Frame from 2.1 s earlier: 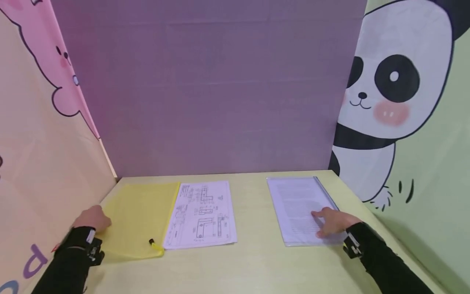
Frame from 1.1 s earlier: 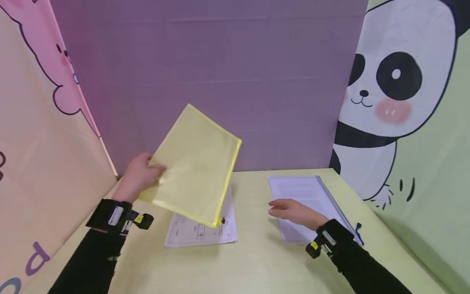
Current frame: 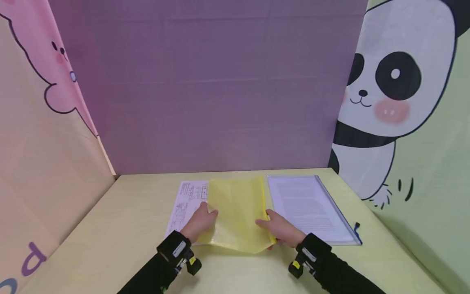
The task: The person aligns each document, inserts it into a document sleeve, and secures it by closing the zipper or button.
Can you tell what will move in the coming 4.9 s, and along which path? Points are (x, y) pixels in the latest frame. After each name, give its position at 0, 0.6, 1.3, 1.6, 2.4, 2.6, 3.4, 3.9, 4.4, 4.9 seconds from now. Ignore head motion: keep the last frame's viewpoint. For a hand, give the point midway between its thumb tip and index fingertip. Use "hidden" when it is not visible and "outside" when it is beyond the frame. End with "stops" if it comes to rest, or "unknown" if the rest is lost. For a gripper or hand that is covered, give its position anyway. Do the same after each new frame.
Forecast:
yellow zippered document sleeve: (236, 214) (238, 216) (235, 217) (234, 216) (227, 216) stops
white technical drawing document: (200, 212) (199, 211) (173, 209) (167, 209) stops
left hand: (212, 208) (206, 223) (182, 225) (186, 222) (247, 237) (247, 237) (247, 235) (252, 237) stops
right hand: (259, 218) (269, 227) (267, 230) (266, 229) (258, 238) (258, 246) (268, 254) (270, 257) (271, 254) (269, 248)

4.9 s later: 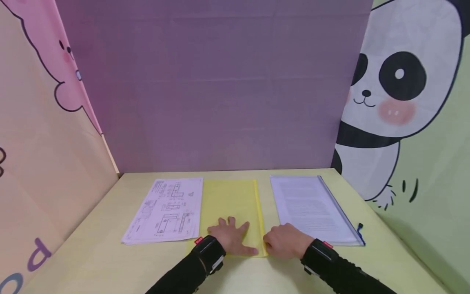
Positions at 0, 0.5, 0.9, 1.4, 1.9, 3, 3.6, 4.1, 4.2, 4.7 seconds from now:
right hand: (271, 247) (269, 244) (269, 243) (270, 239) (269, 236) (267, 227) (267, 221) (267, 219) (267, 218) (266, 215)

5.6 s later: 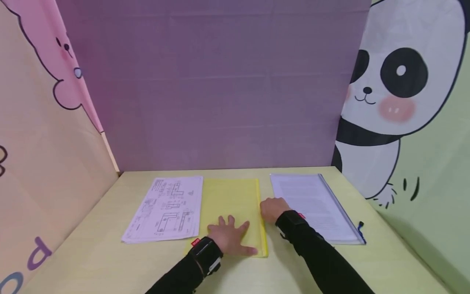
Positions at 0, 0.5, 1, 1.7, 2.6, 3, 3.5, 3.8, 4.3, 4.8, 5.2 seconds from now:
yellow zippered document sleeve: (228, 215) (232, 214) (240, 211) (244, 210) stops
left hand: (254, 236) (253, 236) (250, 231) (244, 227) (244, 228) unknown
right hand: (267, 212) (271, 215) (273, 223) (271, 233) (272, 231) (275, 229) (279, 226) (279, 225) (283, 223) (286, 221) (288, 220)

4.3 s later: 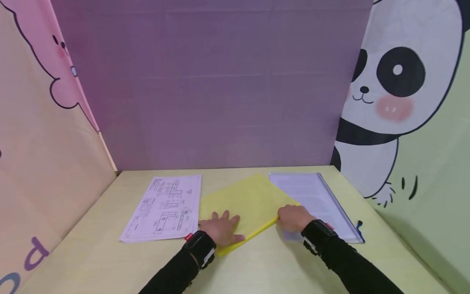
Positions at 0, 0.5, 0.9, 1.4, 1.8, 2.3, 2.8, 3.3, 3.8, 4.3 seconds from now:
right hand: (283, 222) (285, 221) (288, 219) (290, 218) (293, 216) (300, 216) (302, 214) (304, 213) (305, 213) (301, 212)

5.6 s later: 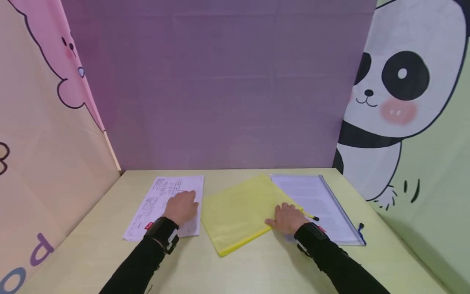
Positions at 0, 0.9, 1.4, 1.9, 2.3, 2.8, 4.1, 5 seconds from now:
yellow zippered document sleeve: (246, 211) (246, 211) (246, 211) (246, 211) (246, 211) (246, 211) (232, 220) (206, 206)
white technical drawing document: (169, 207) (177, 207) (177, 207) (176, 205) (185, 185) (223, 169) (266, 170) (285, 179)
left hand: (198, 202) (162, 216) (159, 210) (154, 210) (168, 188) (203, 175) (239, 222) (220, 222)
right hand: (274, 216) (274, 215) (274, 215) (274, 216) (276, 214) (256, 183) (284, 172) (302, 177)

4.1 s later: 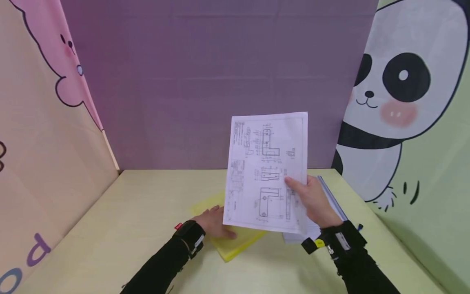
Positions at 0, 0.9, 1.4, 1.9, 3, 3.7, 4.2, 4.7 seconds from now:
yellow zippered document sleeve: (232, 220) (206, 207) (201, 209) stops
white technical drawing document: (267, 171) (285, 179) (288, 182) (285, 183) (285, 181) (270, 188) (265, 191) (259, 202)
left hand: (239, 223) (219, 222) (219, 226) (232, 227) (225, 230) (223, 229) (224, 230) (224, 225)
right hand: (284, 173) (302, 178) (305, 180) (303, 183) (301, 180) (286, 189) (278, 191) (269, 200)

